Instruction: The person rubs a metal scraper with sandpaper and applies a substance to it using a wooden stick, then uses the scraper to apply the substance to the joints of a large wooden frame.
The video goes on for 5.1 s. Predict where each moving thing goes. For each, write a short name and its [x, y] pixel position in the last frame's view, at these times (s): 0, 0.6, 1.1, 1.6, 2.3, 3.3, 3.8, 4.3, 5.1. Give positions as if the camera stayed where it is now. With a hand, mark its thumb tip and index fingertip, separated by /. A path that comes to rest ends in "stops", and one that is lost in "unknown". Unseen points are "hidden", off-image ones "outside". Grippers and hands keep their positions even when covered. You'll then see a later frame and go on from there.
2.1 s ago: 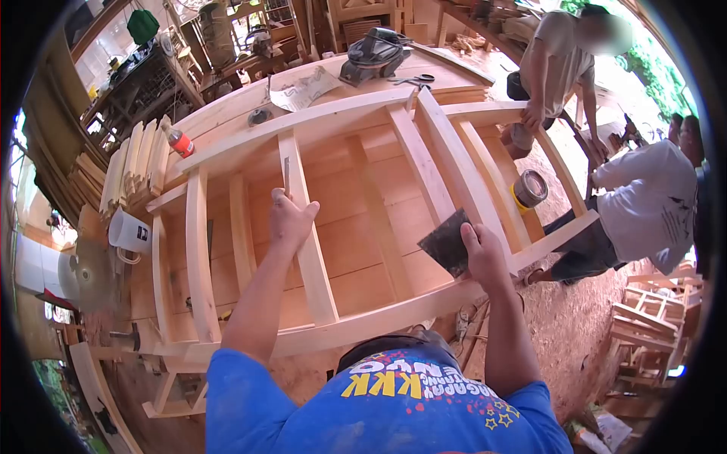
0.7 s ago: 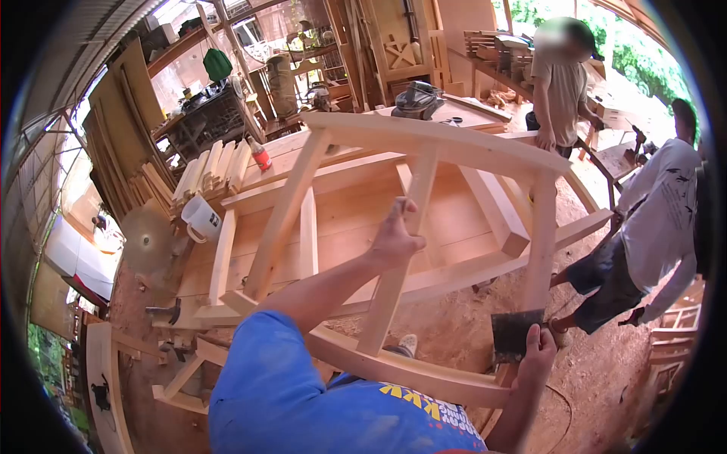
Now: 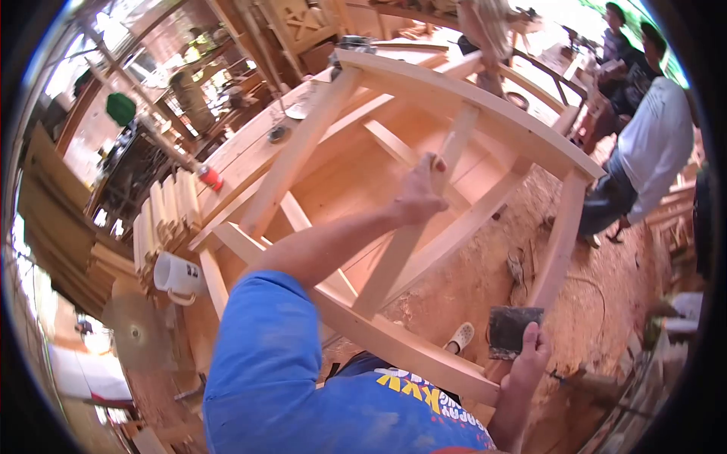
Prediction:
small wooden frame with three crossbars: [413, 221] [371, 193] [365, 155] [376, 149] stops
dark metal scraper: [513, 331] [417, 313] [377, 272] [516, 365] [559, 284] [582, 278] [591, 178] [632, 255] [654, 342]
thin wooden mixing stick: [433, 165] [401, 153] [377, 134] [403, 186] [504, 141] [505, 133] [565, 163] [629, 243] [650, 328]
left hand: [448, 202]/[438, 169] [409, 191]/[400, 165] [383, 158]/[377, 143] [424, 189]/[406, 187] [506, 153]/[520, 148] [497, 134]/[498, 129] [554, 175]/[560, 159] [607, 265]/[616, 247] [640, 338]/[644, 335]
right hand: [536, 322]/[524, 336] [439, 315]/[428, 328] [395, 269]/[388, 277] [521, 368]/[523, 365] [564, 288]/[566, 290] [585, 280]/[587, 283] [583, 201]/[587, 176] [616, 271]/[630, 246] [641, 349]/[657, 338]

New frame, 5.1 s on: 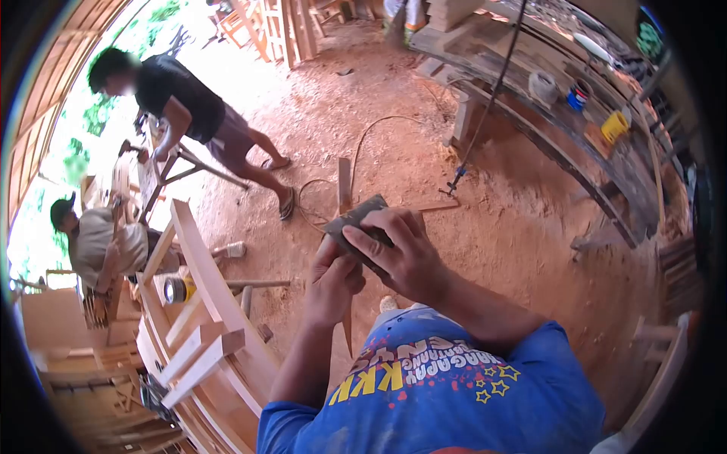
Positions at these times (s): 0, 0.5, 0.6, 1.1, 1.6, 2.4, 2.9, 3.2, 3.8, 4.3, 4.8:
dark metal scraper: [358, 225] [349, 223] [359, 218] [441, 220] [602, 213] [640, 150] [632, 151] [659, 195] [664, 235] [667, 235] [657, 238]
thin wooden mixing stick: [344, 216] [348, 207] [345, 236] [404, 243] [569, 196] [626, 156] [578, 103] [573, 103] [659, 176] [662, 187] [665, 198]
left hand: [352, 253]/[356, 225] [342, 251]/[350, 215] [346, 258]/[356, 222] [399, 265]/[418, 234] [570, 193]/[571, 178] [624, 149]/[627, 161] [580, 109]/[576, 106] [576, 112]/[571, 108] [657, 183]/[653, 177] [662, 212]/[660, 206] [664, 209]/[663, 202]
right hand: [365, 260]/[348, 230] [350, 251]/[340, 217] [362, 249]/[353, 215] [437, 249]/[438, 214] [588, 242]/[605, 217] [634, 164]/[643, 145] [634, 152]/[633, 156] [661, 196]/[660, 203] [665, 235]/[663, 239] [668, 236]/[666, 242] [659, 238]/[656, 241]

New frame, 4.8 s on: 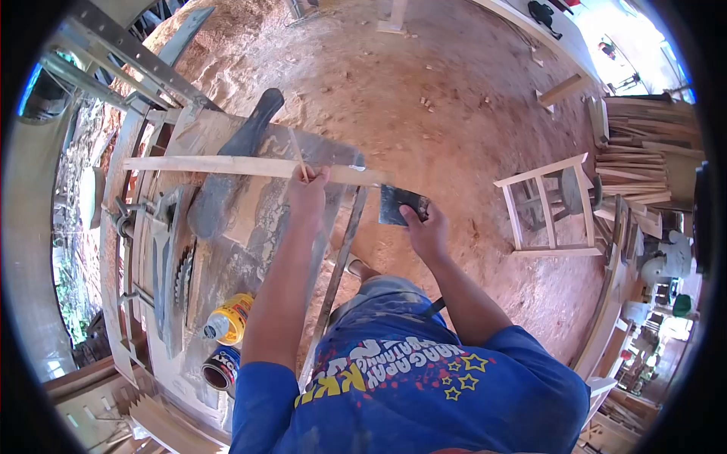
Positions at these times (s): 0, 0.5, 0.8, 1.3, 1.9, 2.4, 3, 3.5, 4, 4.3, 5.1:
dark metal scraper: [401, 205] [341, 299] [296, 401] [289, 451] [277, 428] [388, 416] [378, 438] outside [350, 446] [349, 445] [374, 444]
thin wooden mixing stick: [302, 165] [269, 294] [261, 404] outside [266, 442] [305, 452] outside outside outside outside outside
long narrow wooden strip: [256, 167] [233, 156] [233, 156] [233, 156] [233, 156] [233, 156] [233, 156] [233, 156] hidden hidden hidden
open blue epoxy can: [223, 368] [223, 368] [223, 368] [223, 368] [223, 368] [228, 378] outside [403, 436] [379, 423] [376, 423] [395, 416]
small plastic bag of filler powder: [253, 408] [253, 408] [253, 408] [253, 408] [253, 408] [253, 408] [253, 408] [258, 414] [249, 367] [252, 388] [252, 386]
left hand: [327, 169]/[315, 178] [285, 285]/[284, 282] [288, 408]/[269, 394] outside/[283, 450] [265, 433]/[275, 428] [379, 423]/[383, 420] [361, 453]/[360, 449] outside outside/[357, 447] [354, 453]/[358, 447] [380, 451]/[381, 442]
right hand: [404, 206]/[407, 208] [368, 305]/[358, 313] [323, 403]/[316, 412] [304, 434]/[283, 441] [260, 379]/[229, 368] [231, 394]/[199, 400] outside outside [249, 385]/[229, 398] [239, 421]/[219, 428] [261, 411]/[248, 426]

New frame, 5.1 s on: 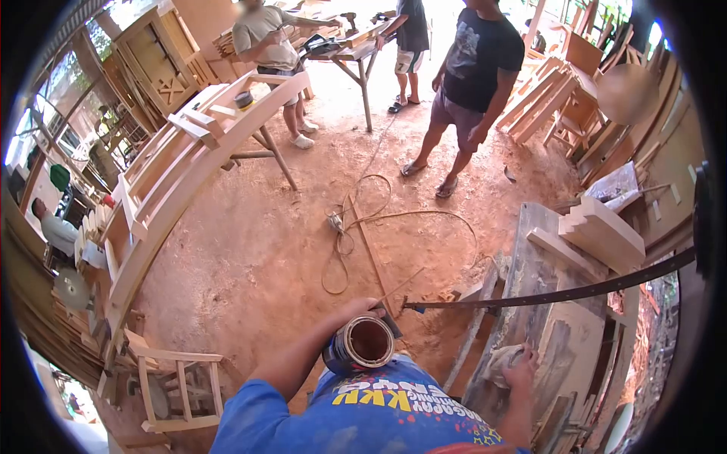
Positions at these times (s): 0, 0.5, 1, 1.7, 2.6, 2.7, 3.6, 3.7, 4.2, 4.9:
dark metal scraper: [391, 325] [323, 294] [260, 253] [204, 208] [195, 185] [193, 185] [187, 183] [186, 182] [178, 179] [196, 122]
thin wooden mixing stick: [394, 292] [325, 264] [257, 227] [186, 196] [165, 185] [165, 184] [162, 184] stops
open blue epoxy can: [359, 345] [304, 321] [256, 289] [199, 236] [201, 197] [199, 197] [188, 200] [187, 199] [181, 208] [182, 203]
small plastic bag of filler powder: [505, 363] [459, 352] [362, 251] [264, 140] [220, 130] [220, 131] [218, 119] stops
left hand: [385, 313]/[382, 317] [317, 284]/[318, 289] [257, 254]/[259, 254] [199, 200]/[202, 205] [182, 179]/[181, 181] [183, 178]/[181, 180] [178, 178]/[177, 181] [177, 177]/[176, 181] [172, 180]/[175, 183] [170, 178]/[176, 182]
right hand: [505, 372]/[528, 345] [447, 360]/[469, 330] [402, 339]/[416, 327] [254, 141]/[258, 124] [221, 125]/[213, 123] [221, 126]/[214, 123] [234, 117]/[231, 106] [229, 112]/[224, 100] [180, 164]/[178, 167] [199, 115]/[203, 114]

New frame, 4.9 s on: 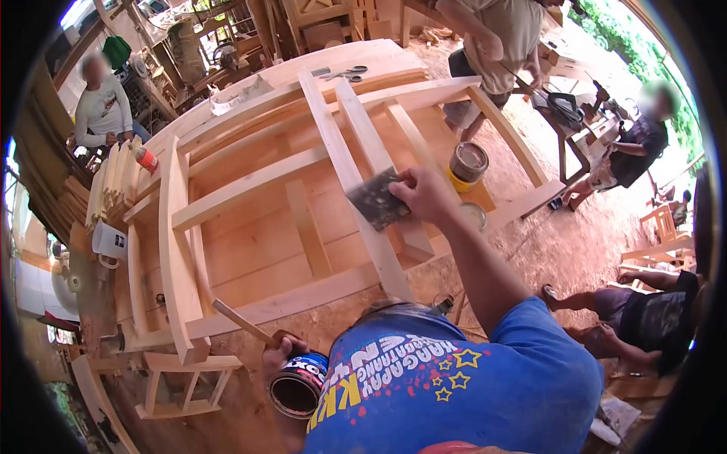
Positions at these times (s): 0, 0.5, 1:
thin wooden mixing stick: [250, 328] [246, 330] [241, 358]
left hand: [283, 337]/[293, 342] [276, 337]/[286, 342] [276, 365]/[288, 369]
right hand: [393, 189]/[399, 180] [518, 115]/[532, 109] [330, 388]/[272, 366]

